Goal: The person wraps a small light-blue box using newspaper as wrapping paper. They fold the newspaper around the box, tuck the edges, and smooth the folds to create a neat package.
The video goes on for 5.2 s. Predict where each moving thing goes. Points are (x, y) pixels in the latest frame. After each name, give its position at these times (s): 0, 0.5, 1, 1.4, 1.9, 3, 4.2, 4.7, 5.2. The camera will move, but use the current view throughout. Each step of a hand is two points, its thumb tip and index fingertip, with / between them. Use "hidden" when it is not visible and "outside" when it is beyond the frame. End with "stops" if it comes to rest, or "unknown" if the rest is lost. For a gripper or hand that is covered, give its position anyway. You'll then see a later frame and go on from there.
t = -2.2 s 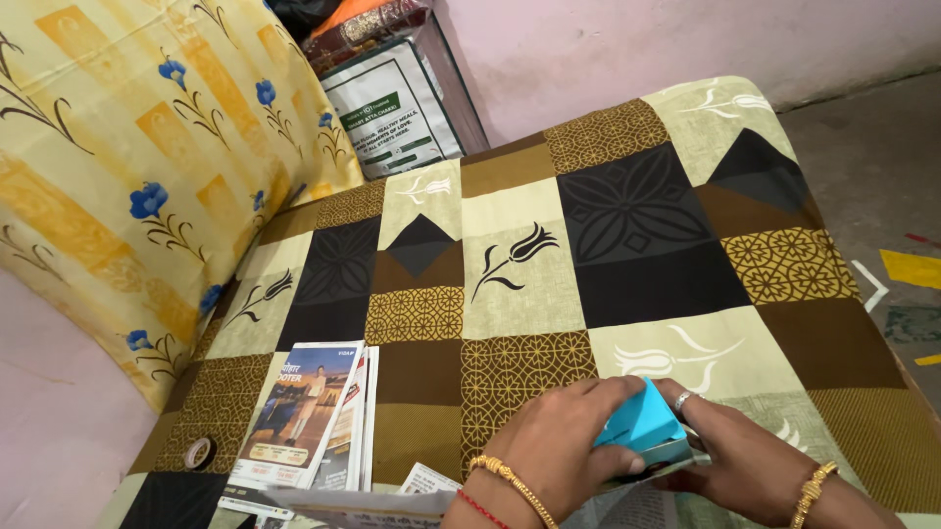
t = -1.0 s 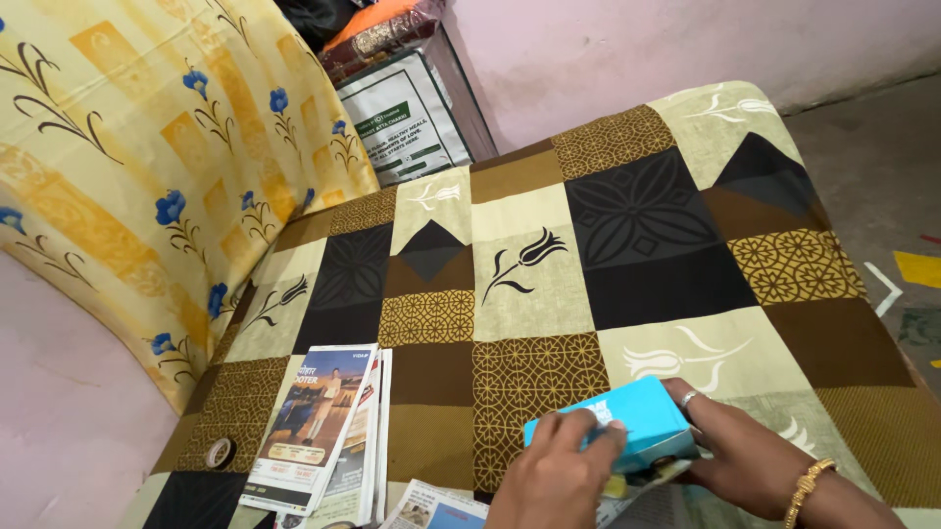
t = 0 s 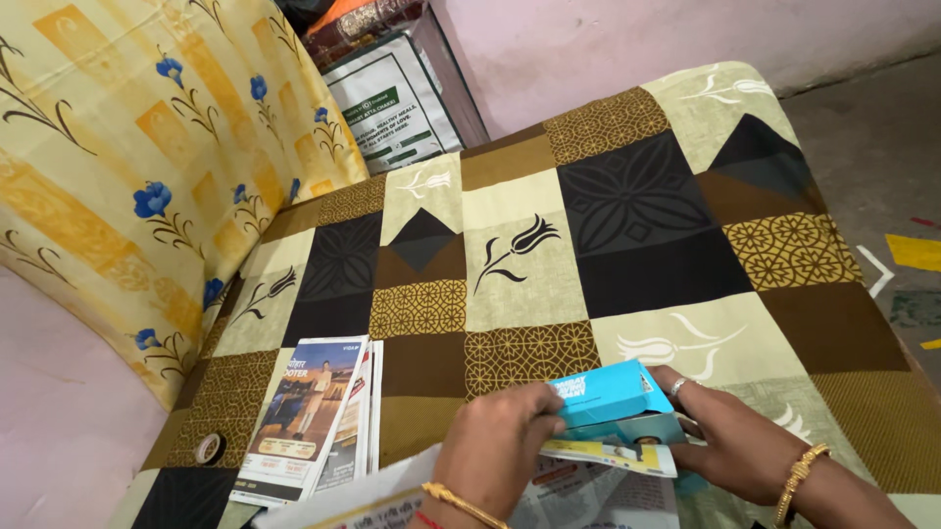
light-blue shaving kit box: (615, 411) (602, 416) (604, 403) (594, 410) (596, 417) (612, 457) (606, 400) (547, 418) (484, 514)
newspaper wrapping sheet: (551, 492) (540, 496) (549, 479) (528, 487) (531, 491) (437, 488) (437, 488) hidden hidden
left hand: (560, 424)/(555, 413) (566, 437)/(541, 384) (560, 416)/(529, 418) (521, 406)/(515, 405) (555, 418)/(543, 374) (560, 423)/(565, 387) (525, 417)/(473, 398) (518, 458)/(471, 420) outside/(425, 487)
right hand: (648, 449)/(629, 375) (650, 466)/(632, 380) (644, 458)/(622, 374) (649, 458)/(629, 374) (640, 466)/(619, 384) (640, 408)/(622, 393) (660, 381)/(647, 340) (630, 399)/(621, 388) outside

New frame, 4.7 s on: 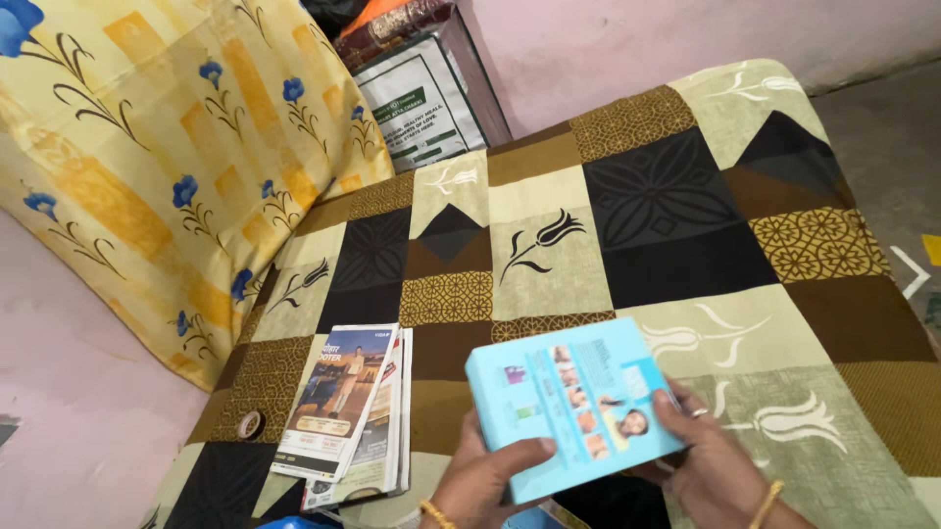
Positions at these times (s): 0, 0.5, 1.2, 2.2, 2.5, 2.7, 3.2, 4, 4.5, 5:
light-blue shaving kit box: (573, 408) (506, 503) (543, 509) (558, 449) (546, 446) (547, 443) (557, 438) (562, 429) (567, 411) (576, 427)
newspaper wrapping sheet: hidden hidden outside (660, 516) (660, 512) (661, 507) (654, 516) (647, 516) (658, 510) (658, 510)
left hand: (545, 444)/(497, 409) outside/(451, 473) outside/(492, 475) (552, 492)/(510, 415) (534, 482)/(492, 412) (535, 476)/(492, 404) (556, 476)/(511, 406) (559, 469)/(520, 403) (566, 467)/(525, 399) (563, 488)/(537, 401)
right hand: (657, 393)/(648, 383) outside (612, 518)/(635, 521) (714, 462)/(745, 454) (729, 459)/(768, 460) (728, 449)/(766, 452) (647, 457)/(642, 404) (638, 496)/(624, 420) (645, 483)/(634, 408) outside/(621, 453)

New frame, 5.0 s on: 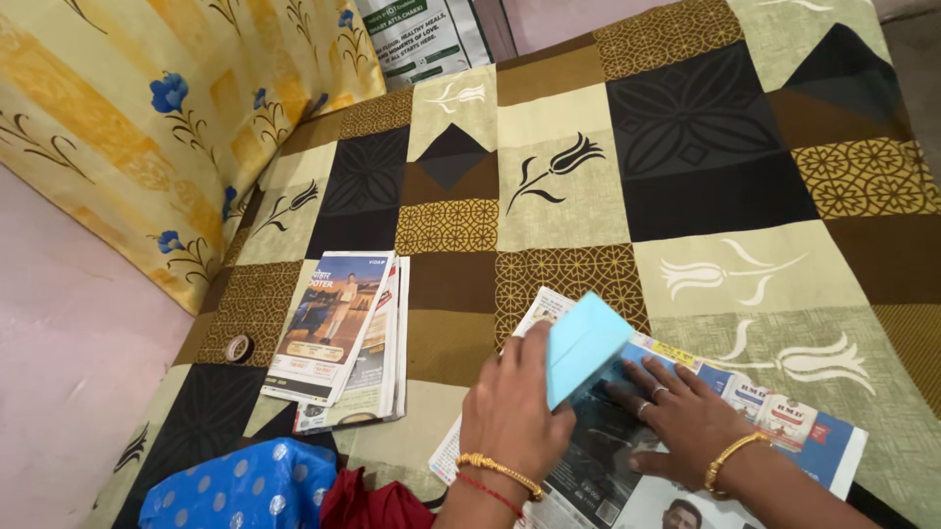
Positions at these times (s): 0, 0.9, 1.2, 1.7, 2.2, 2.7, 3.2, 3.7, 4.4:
light-blue shaving kit box: (582, 353) (542, 385) (546, 377) (565, 371) (553, 376) (543, 296) hidden hidden hidden
newspaper wrapping sheet: (647, 444) (647, 444) (647, 444) (647, 444) (643, 435) (522, 393) (521, 380) (529, 375) (531, 372)
left hand: (563, 414)/(541, 325) (480, 451)/(513, 418) (502, 440)/(500, 384) (550, 425)/(523, 366) (537, 427)/(546, 377) (485, 398)/(502, 399) (426, 368)/(479, 375) (447, 411)/(439, 411) (541, 363)/(502, 338)
right hand: (632, 468)/(619, 383) (608, 377)/(633, 339) (590, 387)/(612, 324) (613, 374)/(642, 308) (699, 373)/(728, 393) (600, 281)/(577, 302) (531, 302)/(523, 305) (497, 375)/(487, 318) (526, 341)/(516, 300)

